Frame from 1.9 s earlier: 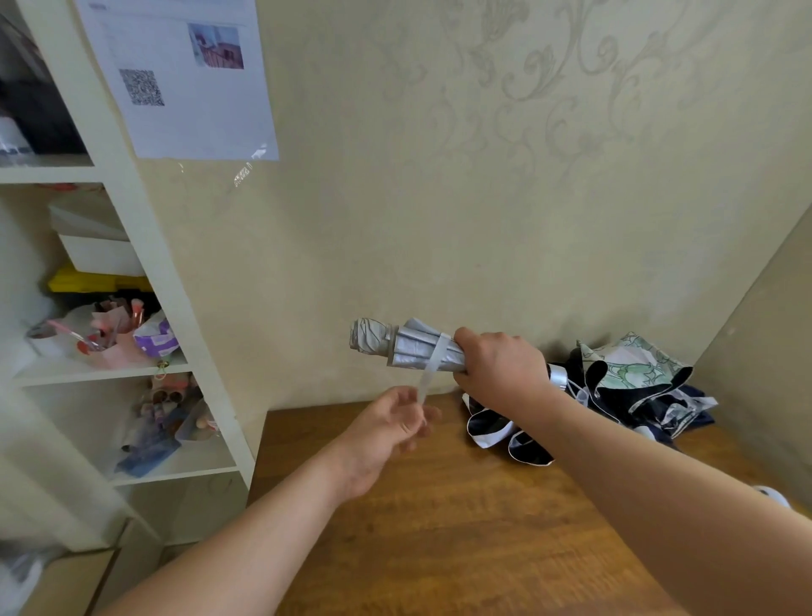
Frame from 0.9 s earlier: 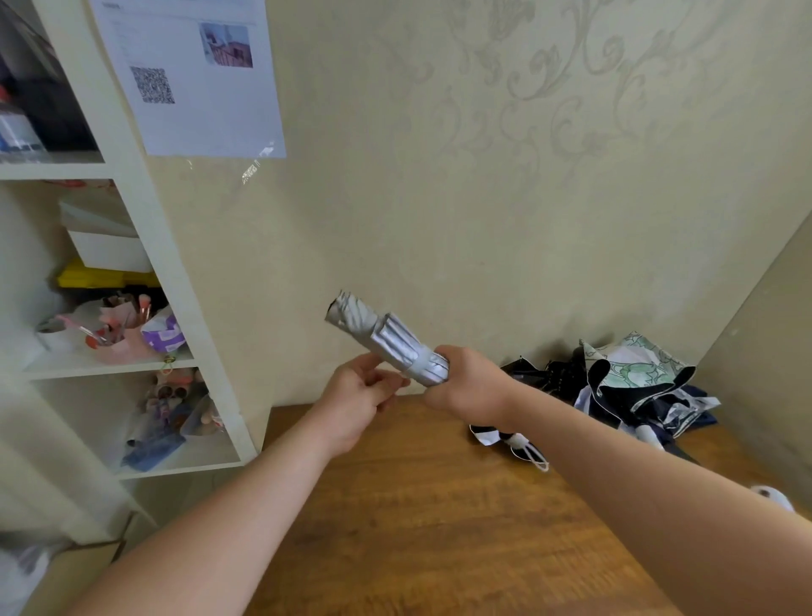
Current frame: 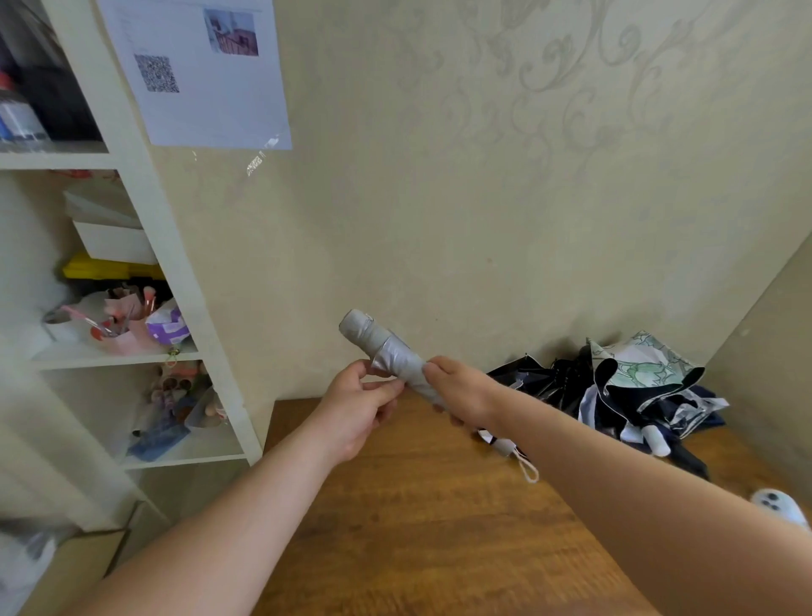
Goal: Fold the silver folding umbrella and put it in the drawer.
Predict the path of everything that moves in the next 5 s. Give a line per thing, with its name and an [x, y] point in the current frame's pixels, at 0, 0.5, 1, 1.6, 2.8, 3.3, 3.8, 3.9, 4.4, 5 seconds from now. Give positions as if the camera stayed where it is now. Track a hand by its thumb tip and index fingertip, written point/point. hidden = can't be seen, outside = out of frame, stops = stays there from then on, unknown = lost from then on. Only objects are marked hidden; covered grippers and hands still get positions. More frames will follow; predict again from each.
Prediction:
silver folding umbrella: [412, 368] [423, 350] [438, 361] [436, 363] [382, 384] [389, 375] [391, 379] [398, 382] [442, 400] [518, 457]
left hand: [405, 383]/[397, 371] [418, 368]/[409, 349] [420, 367]/[425, 360] [422, 365]/[417, 364] [379, 376]/[370, 366] [392, 366]/[378, 357] [399, 373]/[387, 365] [401, 368]/[392, 361] [416, 373]/[410, 354] [497, 453]/[506, 420]
right hand: [424, 367]/[422, 385] [428, 373]/[442, 359] [442, 411]/[439, 391] [435, 409]/[430, 390] [507, 397]/[488, 400] [467, 379]/[450, 395] [453, 383]/[448, 395] [453, 390]/[451, 392] [449, 380]/[458, 407] [490, 461]/[497, 454]

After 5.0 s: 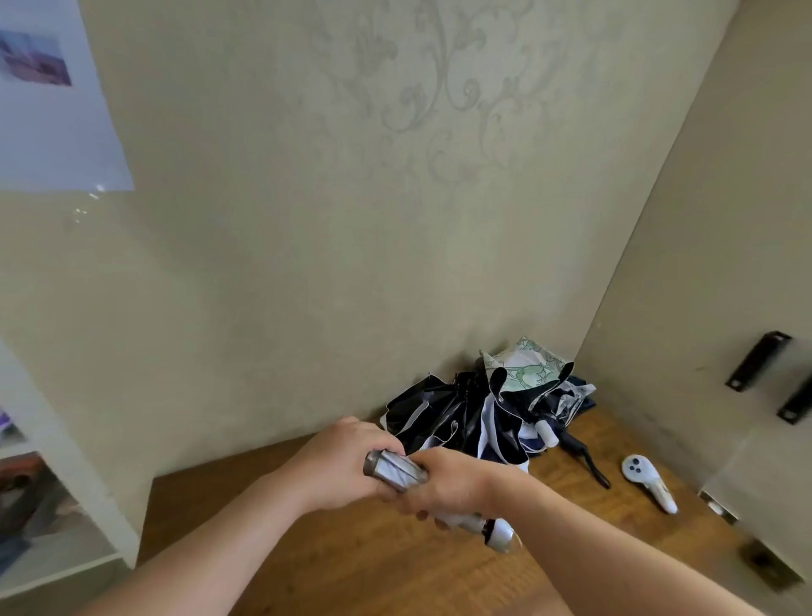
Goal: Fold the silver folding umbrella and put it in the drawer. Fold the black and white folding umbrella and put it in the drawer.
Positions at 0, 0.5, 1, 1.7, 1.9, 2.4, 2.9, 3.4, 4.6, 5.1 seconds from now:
silver folding umbrella: [425, 489] [454, 492] [689, 592] outside outside outside outside outside hidden hidden
black and white folding umbrella: [457, 417] [457, 417] [457, 417] [457, 417] [457, 417] [457, 417] [457, 417] [457, 417] [466, 421] [469, 435]
green leaf-patterned folding umbrella: [529, 375] [529, 375] [529, 375] [529, 375] [529, 375] [529, 375] [529, 375] [529, 375] [532, 382] [519, 390]
left hand: [401, 493]/[407, 455] [452, 473]/[442, 471] [699, 577]/[699, 564] outside outside outside outside [472, 528]/[483, 526] [493, 387]/[483, 351] [459, 405]/[456, 393]
right hand: [394, 505]/[403, 493] [469, 516]/[476, 493] [727, 605]/[718, 595] outside outside outside outside [584, 547]/[572, 535] [542, 444]/[527, 425] [545, 447]/[531, 429]

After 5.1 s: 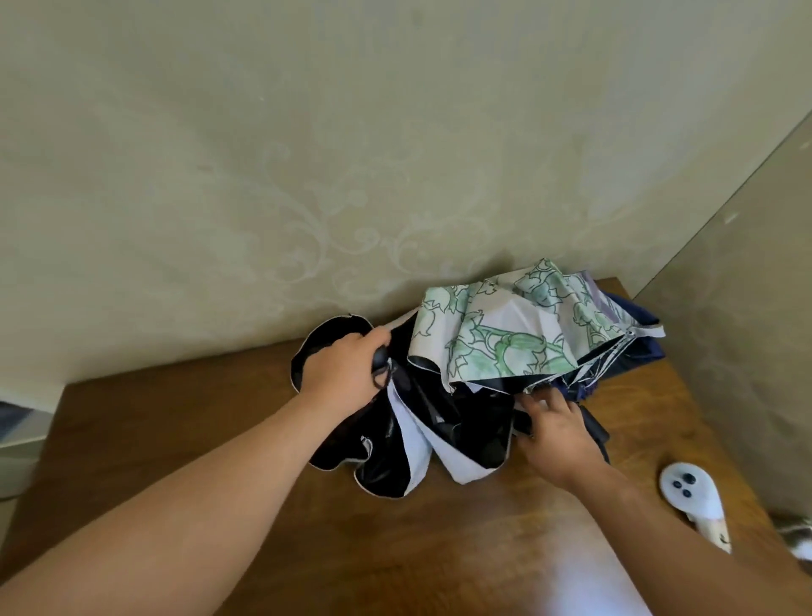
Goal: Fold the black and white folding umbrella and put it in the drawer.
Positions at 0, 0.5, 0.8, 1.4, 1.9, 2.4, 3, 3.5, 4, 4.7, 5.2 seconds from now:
black and white folding umbrella: [400, 406] [298, 444] [266, 469] [223, 501] [265, 542] [246, 528] [277, 494] [266, 526] [264, 511] [253, 556] [281, 454]
green leaf-patterned folding umbrella: [520, 330] [502, 337] [482, 340] stops
left hand: [381, 367]/[384, 346] [232, 440]/[230, 431] [164, 478]/[164, 473] [144, 595]/[145, 536] outside outside outside outside/[22, 468] outside [52, 436]/[68, 411] [16, 429]/[33, 424]
right hand: [525, 434]/[519, 396] [489, 468]/[501, 423] [427, 498]/[438, 458] [182, 538]/[195, 530] outside outside/[221, 613] [237, 580]/[230, 577] [248, 574]/[222, 578] outside/[213, 613] outside [305, 466]/[304, 485]

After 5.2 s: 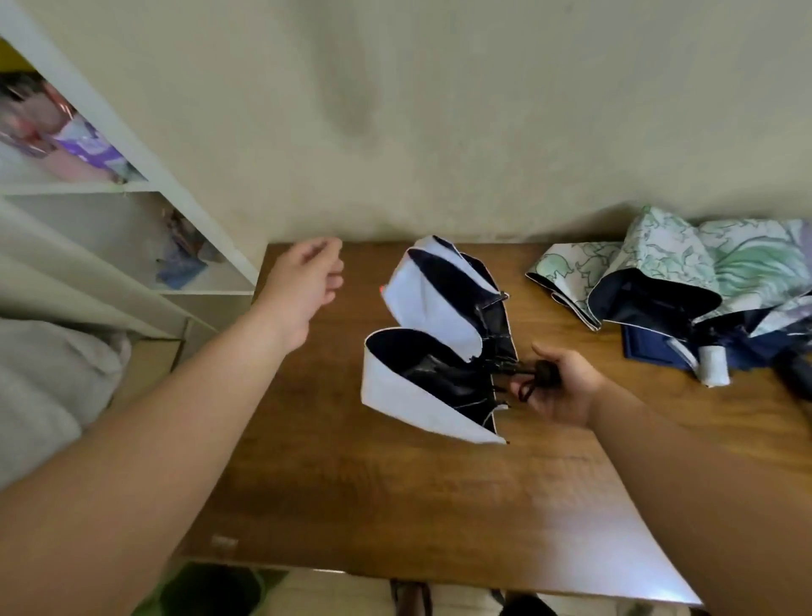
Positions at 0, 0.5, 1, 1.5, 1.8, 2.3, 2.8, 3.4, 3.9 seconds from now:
black and white folding umbrella: [438, 349] [478, 349] [486, 352] [473, 377] [470, 385] [484, 396] [511, 405] [482, 400] [465, 394]
left hand: [337, 244]/[342, 245] [431, 408]/[448, 367] [475, 392]/[483, 364] [467, 435]/[474, 395] [466, 441]/[474, 420] [457, 464]/[461, 447] [465, 494]/[468, 428] [455, 458]/[467, 433] [446, 494]/[452, 464]
right hand: [524, 348]/[511, 367] [565, 382]/[564, 375] [491, 407]/[506, 404] [489, 445]/[496, 447] [487, 460]/[495, 467] [485, 497]/[490, 505] [501, 507]/[506, 522] [518, 470]/[516, 481] [483, 495]/[485, 497]

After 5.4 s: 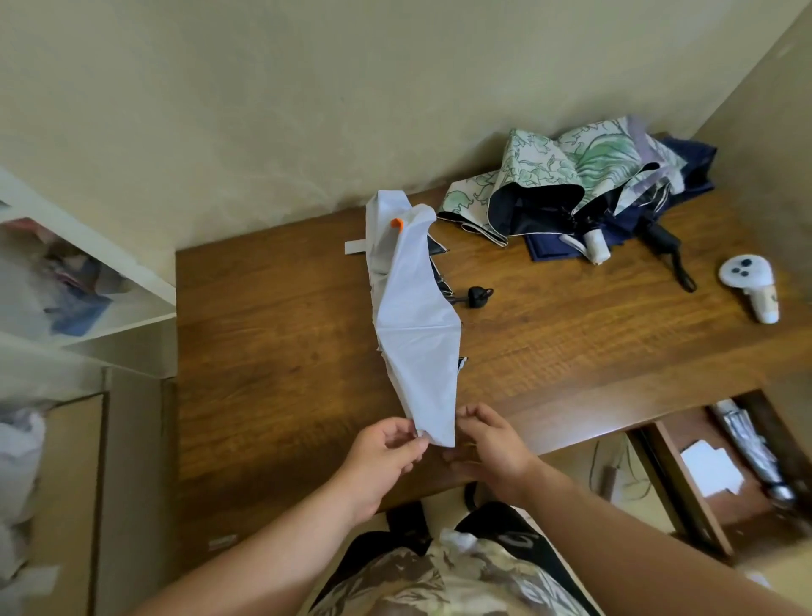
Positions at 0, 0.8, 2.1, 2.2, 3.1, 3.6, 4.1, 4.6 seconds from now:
left hand: [424, 439]/[428, 433] [390, 435]/[400, 428] [401, 417]/[408, 396] [417, 401]/[430, 371] [401, 358]/[400, 365] [409, 259]/[409, 234] [395, 304]/[403, 290] [387, 310]/[391, 300]
right hand: [452, 426]/[453, 422] [458, 358]/[458, 358] [432, 434]/[452, 432] [433, 422]/[452, 429] [415, 430]/[410, 372] [417, 430]/[410, 372] [430, 325]/[431, 274] [426, 312]/[435, 285]

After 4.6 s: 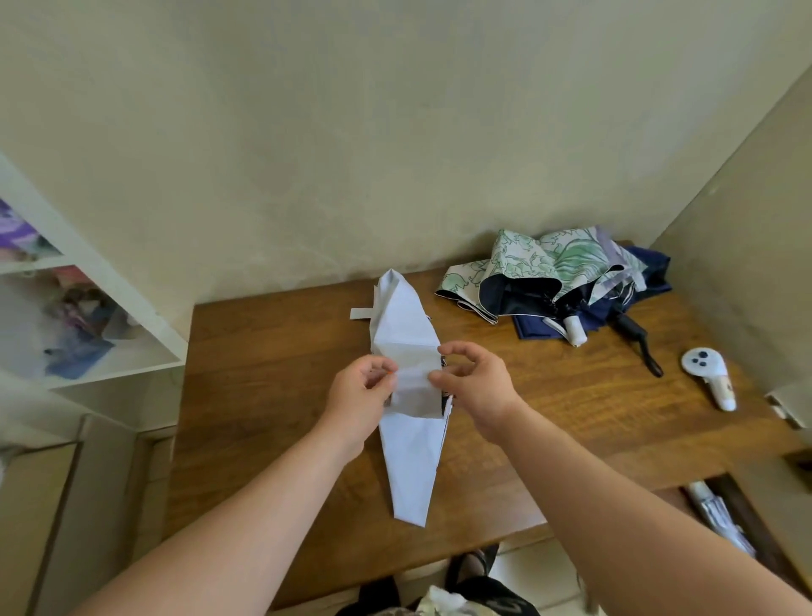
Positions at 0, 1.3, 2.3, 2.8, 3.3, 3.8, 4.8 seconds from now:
left hand: [395, 371]/[399, 362] [417, 389]/[413, 371] [412, 394]/[412, 349] [425, 390]/[413, 357] [410, 374]/[411, 359] [416, 380]/[423, 367] [427, 401]/[428, 369]
right hand: [428, 376]/[437, 352] [441, 387]/[442, 384] [426, 406]/[436, 380] [427, 411]/[440, 391] [455, 398]/[449, 390] [456, 385]/[458, 383] [445, 394]/[443, 393]

